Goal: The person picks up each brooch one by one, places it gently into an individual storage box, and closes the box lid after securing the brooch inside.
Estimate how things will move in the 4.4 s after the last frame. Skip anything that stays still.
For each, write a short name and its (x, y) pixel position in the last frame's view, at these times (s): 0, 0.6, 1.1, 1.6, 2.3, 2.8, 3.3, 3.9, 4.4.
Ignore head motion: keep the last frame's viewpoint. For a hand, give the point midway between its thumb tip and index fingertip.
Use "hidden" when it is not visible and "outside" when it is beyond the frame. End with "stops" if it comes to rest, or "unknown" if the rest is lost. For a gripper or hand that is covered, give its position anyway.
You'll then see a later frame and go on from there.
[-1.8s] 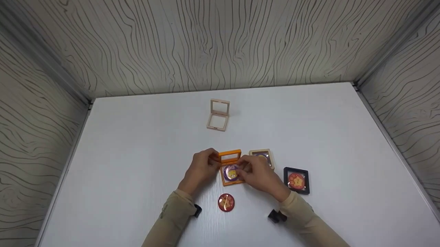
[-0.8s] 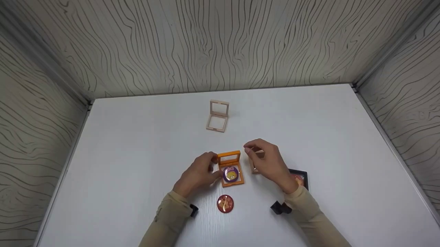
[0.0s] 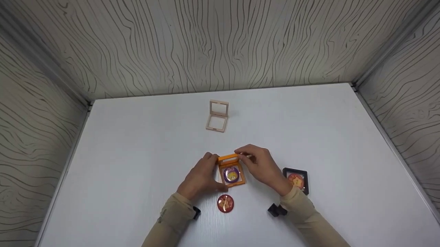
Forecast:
right hand: (242, 161) (241, 163) (241, 172) (241, 178) (242, 181) (244, 182) stops

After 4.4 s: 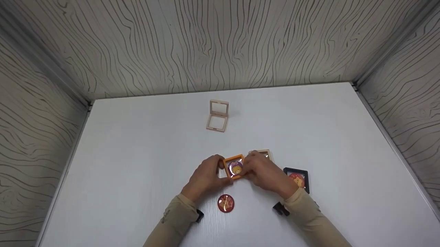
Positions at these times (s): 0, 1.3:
left hand: (234, 178) (216, 116)
right hand: (246, 182) (233, 208)

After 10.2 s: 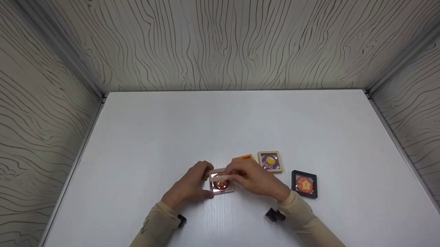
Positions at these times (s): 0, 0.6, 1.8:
right hand: (231, 183) (231, 194) (230, 195)

